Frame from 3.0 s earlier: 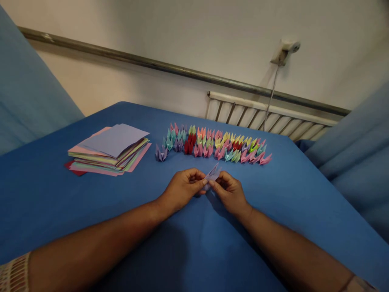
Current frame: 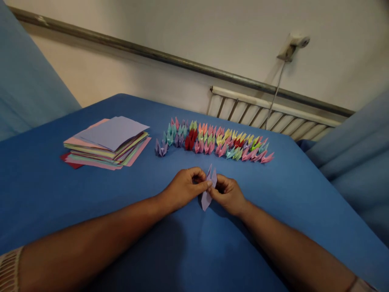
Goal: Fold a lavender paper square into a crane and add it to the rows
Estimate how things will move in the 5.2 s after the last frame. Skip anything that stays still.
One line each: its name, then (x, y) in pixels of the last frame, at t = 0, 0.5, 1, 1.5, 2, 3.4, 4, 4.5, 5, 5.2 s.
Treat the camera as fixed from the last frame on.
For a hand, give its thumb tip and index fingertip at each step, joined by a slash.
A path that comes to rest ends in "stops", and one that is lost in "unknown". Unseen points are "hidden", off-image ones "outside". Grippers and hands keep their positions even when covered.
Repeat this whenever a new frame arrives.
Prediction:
partly folded lavender paper crane: (209, 187) (211, 185) (209, 189) (209, 187) (209, 189) (209, 182) (206, 185) (209, 181) stops
left hand: (213, 183)/(207, 185) (210, 175)/(208, 175) (208, 170)/(205, 177) (209, 177)/(205, 179) (209, 179)/(208, 183) (212, 178)/(207, 179) (210, 177)/(207, 185) (214, 182)/(207, 179) (209, 177)/(207, 180) (210, 177)/(210, 177)
right hand: (205, 187)/(205, 188) (207, 184)/(206, 189) (204, 189)/(204, 193) (208, 188)/(212, 196) (208, 189)/(212, 196) (212, 180)/(213, 187) (209, 185)/(211, 192) (211, 182)/(213, 189) (213, 177)/(213, 185) (213, 176)/(213, 184)

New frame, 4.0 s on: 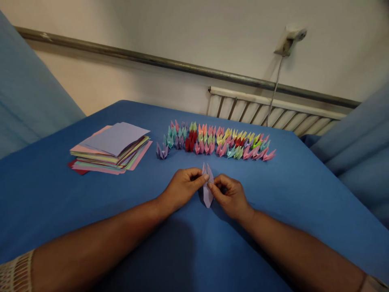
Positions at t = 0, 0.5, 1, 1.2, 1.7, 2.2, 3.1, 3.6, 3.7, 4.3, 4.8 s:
partly folded lavender paper crane: (207, 185) (210, 181) (210, 181) (211, 180) (213, 176) (213, 174) (212, 178) stops
left hand: (210, 177)/(208, 185) (214, 182)/(208, 180) (210, 177)/(208, 181) (211, 177)/(211, 177) (210, 180)/(214, 181) (204, 179)/(203, 179) (208, 184)/(209, 182) (206, 183)/(207, 184) (205, 182)/(206, 183) (209, 181)/(213, 182) (207, 179)/(208, 183)
right hand: (210, 185)/(213, 192) (212, 182)/(214, 189) (213, 177)/(214, 185) (214, 176)/(214, 183) (209, 182)/(210, 181) (223, 181)/(224, 171) (220, 183)/(216, 184) (217, 182)/(216, 180) (216, 182)/(216, 181) (217, 180)/(217, 180) (214, 180)/(217, 171)

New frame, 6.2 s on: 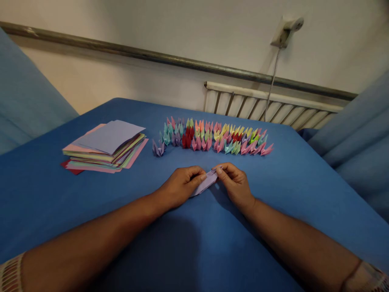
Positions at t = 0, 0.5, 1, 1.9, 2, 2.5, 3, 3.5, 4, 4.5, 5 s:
partly folded lavender paper crane: (206, 182) (206, 188) (207, 186) (206, 189) (208, 188) (206, 188) (206, 181) (206, 173) (206, 173) (207, 176) (209, 175)
left hand: (207, 177)/(205, 184) (210, 181)/(209, 188) (209, 180)/(210, 187) (211, 181)/(207, 190) (211, 181)/(207, 190) (210, 181)/(212, 188) (210, 178)/(210, 180) (208, 173)/(205, 174) (208, 173)/(204, 174) (207, 172)/(199, 169) (207, 177)/(208, 173)
right hand: (217, 169)/(214, 172) (216, 171)/(217, 178) (213, 174)/(213, 178) (209, 177)/(215, 182) (211, 175)/(215, 182) (221, 166)/(216, 182) (210, 173)/(213, 179) (207, 177)/(211, 178) (208, 175)/(213, 174) (210, 173)/(212, 179) (213, 172)/(213, 167)

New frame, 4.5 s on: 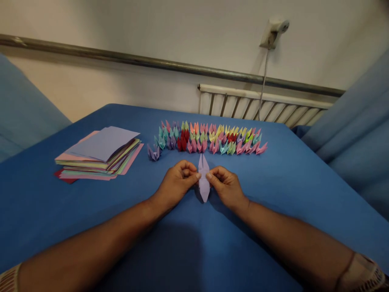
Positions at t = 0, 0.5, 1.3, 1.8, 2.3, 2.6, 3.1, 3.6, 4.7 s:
partly folded lavender paper crane: (204, 178) (205, 178) (204, 179) (203, 183) (201, 188) (199, 191) stops
left hand: (203, 175)/(195, 172) (203, 180)/(204, 175) (203, 175)/(201, 179) (205, 178)/(199, 168) (203, 176)/(199, 180) (204, 177)/(201, 177) (201, 172)/(199, 179) (202, 176)/(201, 177) (200, 174)/(200, 175)
right hand: (206, 175)/(209, 181) (209, 174)/(209, 169) (206, 177)/(207, 178) (205, 178)/(208, 171) (201, 183)/(205, 184) (199, 187)/(204, 189) (197, 190)/(202, 192) stops

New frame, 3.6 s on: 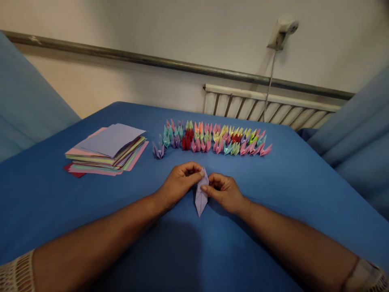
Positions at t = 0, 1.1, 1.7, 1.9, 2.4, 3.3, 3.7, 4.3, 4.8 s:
partly folded lavender paper crane: (202, 192) (202, 192) (206, 186) (207, 185) (207, 188) stops
left hand: (205, 175)/(204, 175) (203, 173)/(203, 174) (205, 170)/(203, 165) (204, 172)/(202, 167) (206, 171)/(203, 173) (206, 172)/(205, 174) (206, 170)/(205, 171) (201, 170)/(202, 172) (198, 173)/(201, 174)
right hand: (201, 188)/(206, 190) (203, 187)/(205, 191) (208, 180)/(207, 186) (208, 180)/(207, 185) (207, 181)/(207, 186) (209, 179)/(208, 184) (208, 181)/(208, 185) (207, 182)/(207, 187) (207, 184)/(206, 188)

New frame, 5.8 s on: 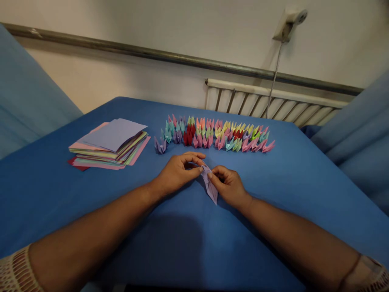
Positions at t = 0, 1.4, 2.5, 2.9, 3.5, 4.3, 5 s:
partly folded lavender paper crane: (209, 182) (208, 185) (208, 186) (208, 186) (208, 186) (209, 179) (210, 173)
left hand: (205, 170)/(205, 169) (206, 166)/(205, 169) (205, 165)/(203, 168) (202, 162)/(206, 166) (203, 164)/(204, 167) (212, 172)/(203, 175) (210, 172)/(204, 170)
right hand: (208, 175)/(208, 180) (207, 177)/(209, 182) (206, 178)/(209, 182) (207, 177)/(209, 182) (206, 178)/(209, 183) (209, 171)/(213, 178) (212, 173)/(214, 173)

